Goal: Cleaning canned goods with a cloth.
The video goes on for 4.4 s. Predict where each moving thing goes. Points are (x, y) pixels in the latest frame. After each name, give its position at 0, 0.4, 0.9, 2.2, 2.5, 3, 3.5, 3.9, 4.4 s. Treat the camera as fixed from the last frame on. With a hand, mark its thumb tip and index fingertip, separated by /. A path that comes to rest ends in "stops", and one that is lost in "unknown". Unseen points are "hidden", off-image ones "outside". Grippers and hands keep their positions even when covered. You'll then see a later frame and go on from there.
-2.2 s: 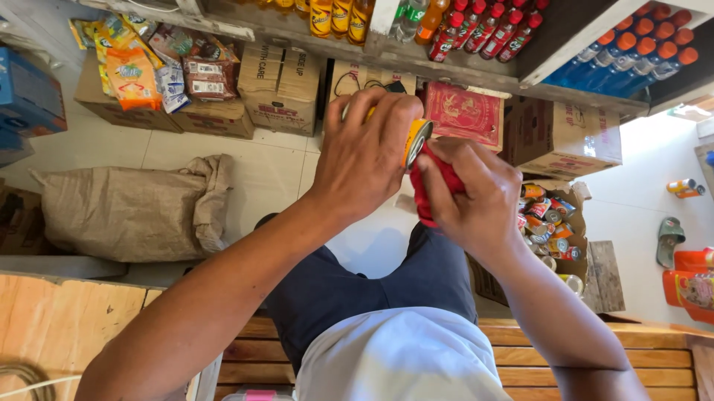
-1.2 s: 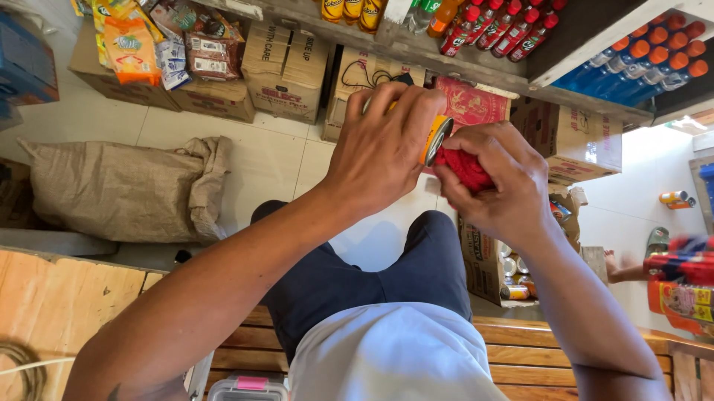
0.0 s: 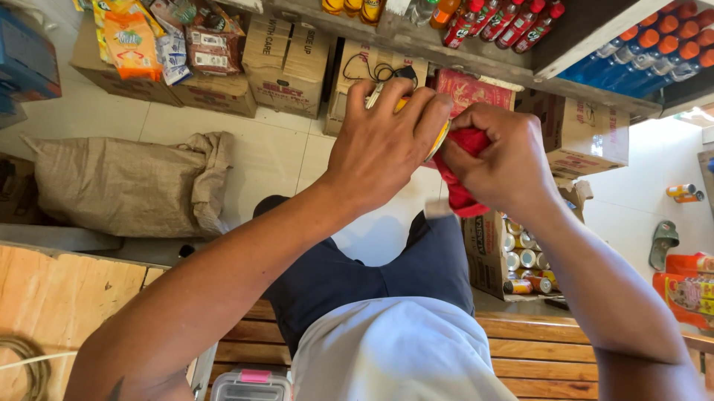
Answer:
yellow-labelled tin can: (424, 126) (419, 125) (427, 133) (398, 101) (394, 100) (394, 99) (398, 105) (408, 112) (411, 145)
red cloth: (464, 167) (457, 172) (496, 164) (449, 145) (423, 157) (425, 163) (462, 166) (493, 135) (451, 128)
left hand: (425, 124)/(438, 98) (422, 128)/(437, 101) (436, 152)/(442, 106) (388, 65)/(408, 101) (382, 63)/(397, 100) (383, 61)/(396, 98) (410, 78)/(409, 78) (393, 68)/(424, 89) (420, 90)/(452, 81)
right hand: (454, 147)/(457, 140) (448, 149)/(451, 142) (493, 140)/(507, 138) (436, 127)/(449, 114) (408, 139)/(412, 129) (411, 149)/(418, 140) (450, 142)/(457, 137) (512, 107)/(532, 102) (433, 105)/(455, 101)

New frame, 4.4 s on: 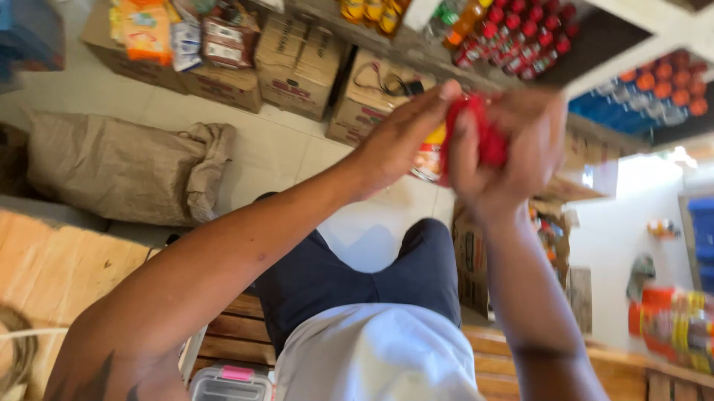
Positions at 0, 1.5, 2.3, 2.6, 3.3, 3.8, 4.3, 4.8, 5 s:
yellow-labelled tin can: (431, 150) (422, 109) (407, 101) (428, 104) (425, 118) (432, 121) (421, 107) (432, 108) (420, 126)
red cloth: (473, 136) (439, 148) (443, 124) (426, 154) (469, 113) (493, 102) (448, 126) (427, 153) (455, 127)
left hand: (446, 97)/(475, 93) (431, 81)/(438, 72) (428, 78)/(433, 62) (426, 68)/(447, 80) (438, 83)/(447, 62) (437, 82)/(459, 85) (417, 66)/(434, 86) (424, 80)/(453, 80) (419, 79)/(449, 86)
right hand: (459, 112)/(479, 111) (441, 127)/(455, 125) (447, 107)/(465, 100) (431, 136)/(445, 129) (473, 100)/(484, 83) (491, 85)/(507, 75) (445, 109)/(459, 99) (422, 140)/(434, 129) (451, 115)/(468, 103)

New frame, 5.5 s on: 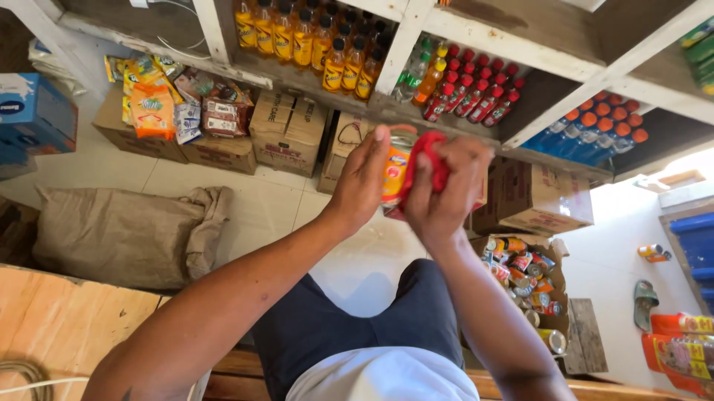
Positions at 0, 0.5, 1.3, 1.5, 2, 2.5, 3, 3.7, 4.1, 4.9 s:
yellow-labelled tin can: (396, 166) (391, 171) (386, 159) (391, 171) (392, 169) (398, 163) (397, 164) (383, 166) (397, 185) (382, 166)
red cloth: (425, 167) (416, 175) (378, 216) (412, 176) (413, 183) (404, 190) (400, 206) (424, 200) (443, 181) (426, 164)
left hand: (383, 135)/(414, 134) (383, 131)/(393, 165) (369, 126)/(402, 129) (384, 139)/(411, 142) (402, 146)/(400, 131) (387, 138)/(405, 150) (384, 137)/(396, 165) (379, 131)/(396, 151) (404, 164)/(413, 174) (385, 135)/(398, 146)
right hand: (419, 157)/(432, 147) (408, 168)/(421, 157) (372, 213)/(383, 202) (401, 171)/(414, 162) (408, 169)/(421, 162) (399, 179)/(411, 167) (398, 193)/(406, 184) (457, 168)/(443, 167) (477, 152)/(453, 140) (428, 170)/(436, 164)

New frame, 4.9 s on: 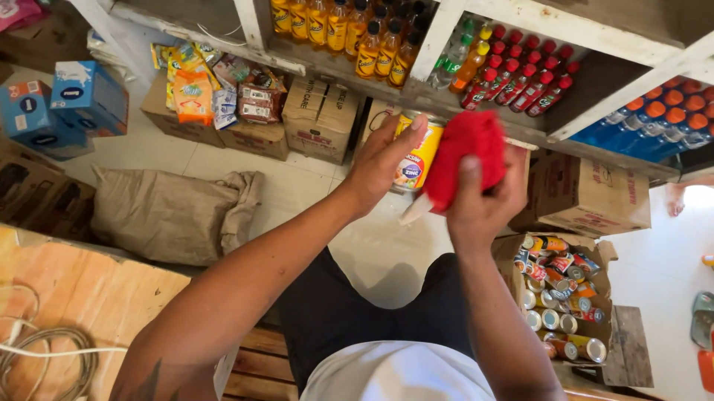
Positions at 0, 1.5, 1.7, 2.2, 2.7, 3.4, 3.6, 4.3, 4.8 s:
yellow-labelled tin can: (415, 154) (409, 132) (412, 137) (386, 124) (371, 94) outside outside outside outside
red cloth: (464, 154) (398, 199) (387, 224) (488, 145) (545, 64) (559, 70) (554, 78) (550, 83) (547, 85)
left hand: (421, 121)/(434, 132) (385, 106)/(407, 110) (381, 99)/(416, 97) (388, 92)/(391, 101) (390, 95)/(363, 64) outside outside outside outside
right hand: (466, 160)/(474, 154) (392, 198)/(407, 186) (383, 218)/(394, 204) (490, 143)/(511, 129) (554, 39)/(585, 8) (591, 30)/(599, 17) (584, 41)/(596, 21) (577, 44)/(592, 15) (571, 47)/(588, 13)

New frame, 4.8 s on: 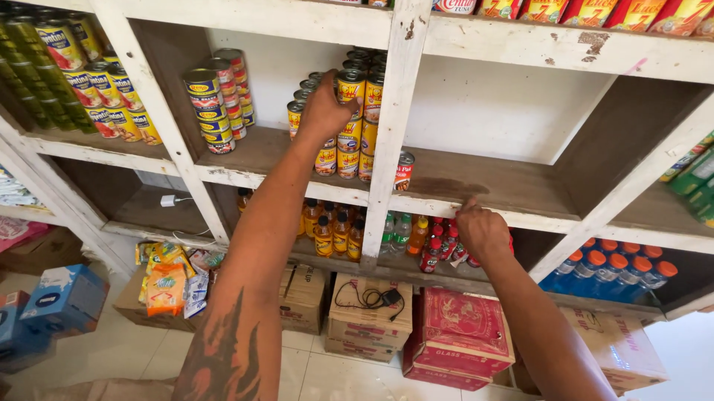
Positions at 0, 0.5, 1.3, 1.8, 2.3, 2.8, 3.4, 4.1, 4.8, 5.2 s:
red cloth: (469, 247) (467, 246) (464, 243) (461, 244) (464, 248) (471, 264) outside outside outside outside
left hand: (355, 103)/(339, 75) (353, 111)/(342, 87) (353, 112)/(338, 94) (353, 114)/(338, 93) (329, 152)/(285, 130) outside outside outside outside outside
right hand: (474, 219)/(476, 195) (474, 216)/(475, 192) (474, 214)/(477, 193) (469, 216)/(473, 196) (470, 219)/(476, 198) (469, 242)/(475, 198) outside outside outside outside

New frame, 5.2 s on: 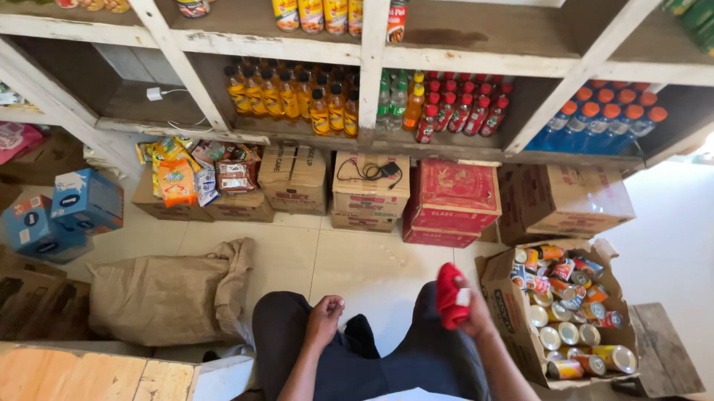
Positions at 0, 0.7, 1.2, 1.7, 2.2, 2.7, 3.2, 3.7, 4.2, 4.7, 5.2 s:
red cloth: (451, 295) (580, 365) (554, 315) (528, 280) (523, 273) (408, 335) (386, 292) (388, 300) (378, 309) (378, 307) (384, 311)
orange-yellow tin can: hidden (549, 247) (549, 247) (536, 248) (536, 234) (394, 298) (377, 306) (379, 306) (371, 311) (369, 307) (375, 314)
left hand: (342, 305)/(344, 303) (343, 322)/(341, 317) (356, 343)/(349, 338) (354, 353)/(347, 347) (374, 325)/(373, 320) (386, 310)/(384, 301) (367, 285)/(388, 295) (372, 292)/(390, 307) (360, 290)/(379, 292) (360, 289)/(373, 300) (366, 292)/(390, 301)
right hand: (459, 278)/(447, 279) (606, 341)/(595, 344) (558, 293)/(561, 295) (532, 261)/(540, 266) (529, 252)/(522, 255) (395, 315)/(402, 326) (375, 303)/(380, 273) (382, 296)/(384, 278) (377, 309)/(380, 287) (377, 306)/(379, 284) (383, 303)/(386, 282)

